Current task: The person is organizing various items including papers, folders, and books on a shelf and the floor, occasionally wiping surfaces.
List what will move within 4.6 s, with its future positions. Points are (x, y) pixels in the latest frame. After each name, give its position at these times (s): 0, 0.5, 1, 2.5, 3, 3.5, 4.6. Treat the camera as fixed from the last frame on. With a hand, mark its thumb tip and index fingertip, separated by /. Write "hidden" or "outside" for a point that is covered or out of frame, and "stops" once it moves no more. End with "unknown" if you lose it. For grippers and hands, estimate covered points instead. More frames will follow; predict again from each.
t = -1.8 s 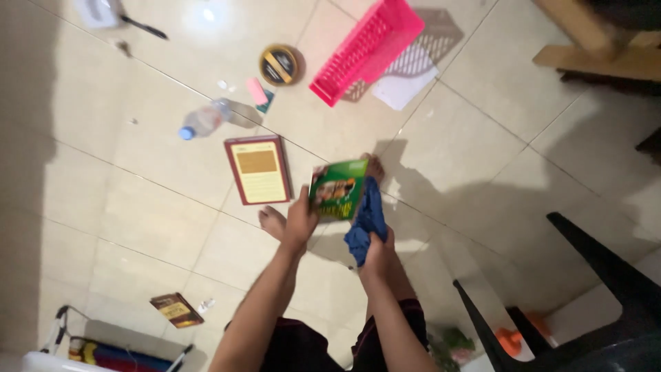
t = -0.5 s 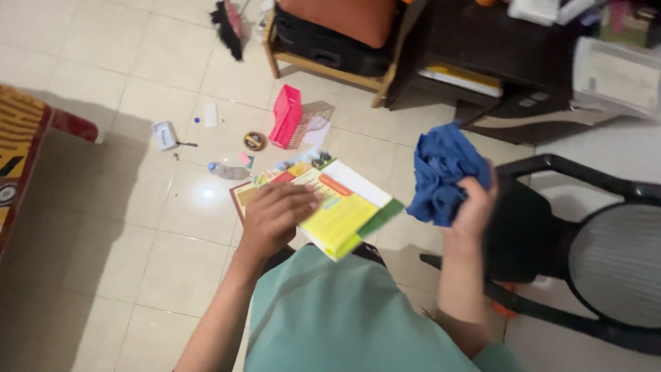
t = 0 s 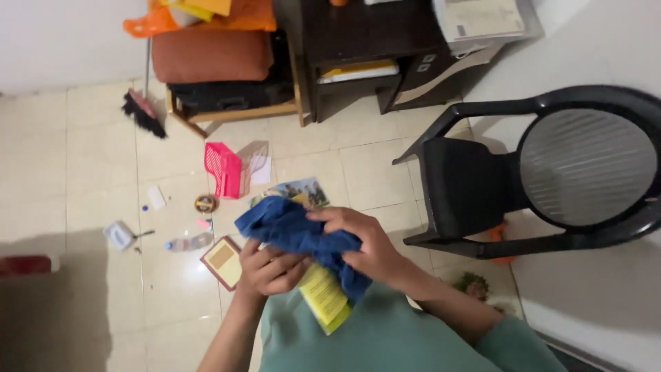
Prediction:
green speaking textbook: (315, 274) (347, 199) (390, 67) outside outside outside (257, 24)
green and yellow student notebook: hidden hidden hidden outside outside (316, 6) (260, 39)
blue cloth: (305, 238) (405, 154) (371, 57) outside outside outside (281, 27)
left hand: (307, 262)/(312, 265) (320, 188)/(317, 168) (366, 55)/(361, 44) outside outside outside outside
right hand: (335, 247)/(321, 232) (414, 152)/(413, 137) (400, 48)/(383, 45) outside outside outside (261, 22)/(268, 31)

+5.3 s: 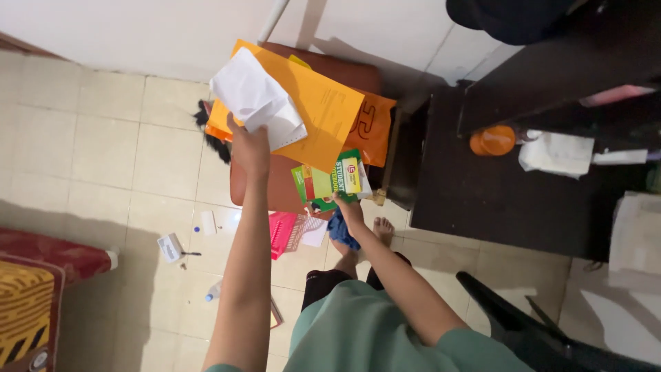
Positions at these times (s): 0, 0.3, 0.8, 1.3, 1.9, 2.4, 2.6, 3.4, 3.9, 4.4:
green speaking textbook: (333, 181) (333, 183) (330, 185) (391, 199) (462, 201) stops
green and yellow student notebook: (328, 180) (331, 182) (333, 182) (396, 201) (461, 203) stops
blue cloth: (342, 229) (344, 232) (338, 223) (400, 243) (454, 238) (505, 241) stops
white perforated paper: (258, 99) (249, 102) (243, 108) (261, 127) (354, 164) (454, 218) (508, 255) (610, 310) (609, 342) (601, 367)
left hand: (264, 127)/(231, 114) (253, 124)/(238, 117) (249, 131)/(234, 123) (272, 151)/(255, 139) (370, 206)/(359, 183) (477, 286)/(468, 258) (537, 328)/(530, 300) outside outside outside
right hand: (332, 191)/(342, 198) (331, 193)/(337, 207) (336, 189)/(349, 197) (401, 214)/(412, 210) (494, 220)/(491, 225) (584, 233)/(563, 214) (576, 332)/(563, 299) outside outside outside

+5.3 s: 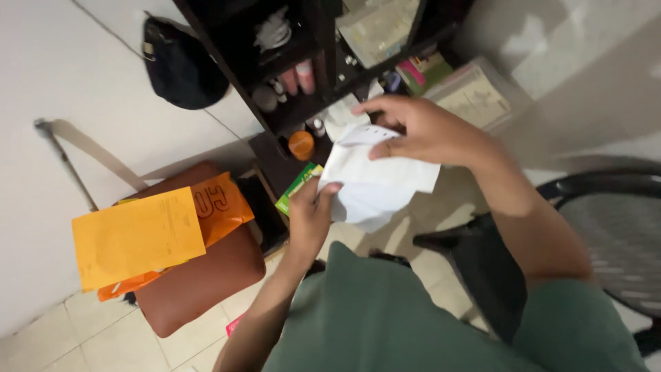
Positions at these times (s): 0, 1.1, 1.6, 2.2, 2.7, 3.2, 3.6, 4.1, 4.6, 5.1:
white perforated paper: (377, 176) (350, 256) (330, 266) (320, 240) (438, 110) (494, 20) (493, 16) (474, 36) (481, 45) (478, 50)
left hand: (337, 189)/(332, 194) (310, 258)/(314, 243) (308, 281)/(313, 239) (301, 241)/(317, 226) (428, 66)/(431, 48) outside outside (425, 23)/outside (436, 17)/(457, 9) (463, 11)/outside
right hand: (367, 153)/(358, 111) (380, 263)/(379, 246) (354, 265)/(332, 244) (347, 235)/(325, 238) (453, 94)/(434, 75) (511, 10)/(513, 0) outside (504, 11)/(490, 11) (495, 15)/(482, 13) (489, 23)/(485, 32)

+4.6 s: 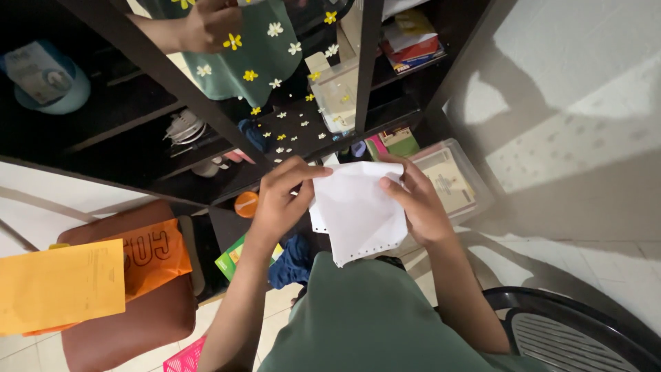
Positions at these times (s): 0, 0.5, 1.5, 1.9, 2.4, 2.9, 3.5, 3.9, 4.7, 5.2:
white perforated paper: (358, 210) (357, 212) (394, 253) (387, 296) (384, 284) (391, 302) (480, 62) outside outside outside
left hand: (310, 174)/(329, 173) (335, 176)/(339, 163) (370, 239)/(373, 241) (348, 305)/(356, 296) (365, 277)/(371, 266) (368, 313)/(384, 308) (370, 158)/(369, 122) (441, 112)/(456, 65) (437, 5)/outside (369, 196)/(384, 178)
right hand: (379, 178)/(377, 163) (379, 179)/(381, 181) (400, 245)/(399, 242) (411, 313)/(400, 301) (405, 290)/(403, 282) (409, 317)/(393, 307) (506, 75)/(509, 41) outside outside (409, 5)/outside

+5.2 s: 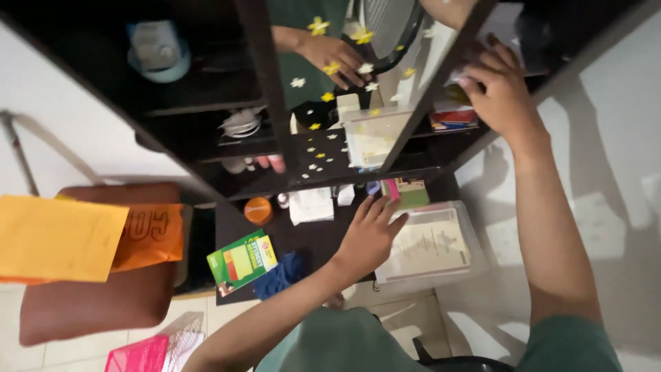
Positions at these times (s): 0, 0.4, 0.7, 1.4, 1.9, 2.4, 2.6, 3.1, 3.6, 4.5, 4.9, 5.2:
orange paper folder: (58, 239) (58, 239) (58, 239) (43, 237) outside outside outside outside outside outside (471, 323) (448, 274)
clear plastic document case: (429, 245) (429, 245) (429, 245) (429, 245) (429, 245) (429, 245) (429, 245) (429, 245) (429, 245) (432, 240) (440, 227) (451, 225)
left hand: (387, 227)/(406, 215) (283, 291)/(286, 274) outside outside outside outside (31, 371)/(19, 342) outside outside/(374, 371) (414, 272)/(426, 262) (411, 241)/(418, 236) (417, 236)/(426, 234)

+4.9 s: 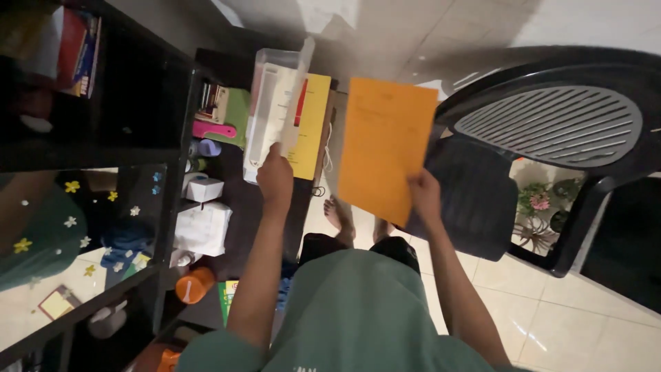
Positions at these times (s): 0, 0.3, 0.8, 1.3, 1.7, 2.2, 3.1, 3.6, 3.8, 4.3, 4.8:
orange paper folder: (384, 148) (331, 137) (307, 133) (306, 132) (312, 131) (339, 143) (328, 135) (323, 134) (320, 131) stops
left hand: (280, 160)/(279, 147) (271, 162)/(274, 148) (268, 161)/(272, 148) (274, 162)/(275, 148) (269, 161)/(271, 146) (273, 156)/(266, 130) (303, 145)/(303, 148) (308, 151)/(309, 151) (310, 153)/(311, 153) (315, 158)/(316, 153) (317, 159)/(318, 153)
right hand: (408, 178)/(408, 173) (357, 160)/(357, 156) (316, 151)/(319, 146) (310, 148)/(313, 142) (326, 150)/(329, 148) (360, 165)/(359, 167) (340, 153)/(342, 148) (340, 154)/(339, 151) (333, 152)/(332, 151) (329, 148)/(331, 143) (330, 141)/(333, 139)

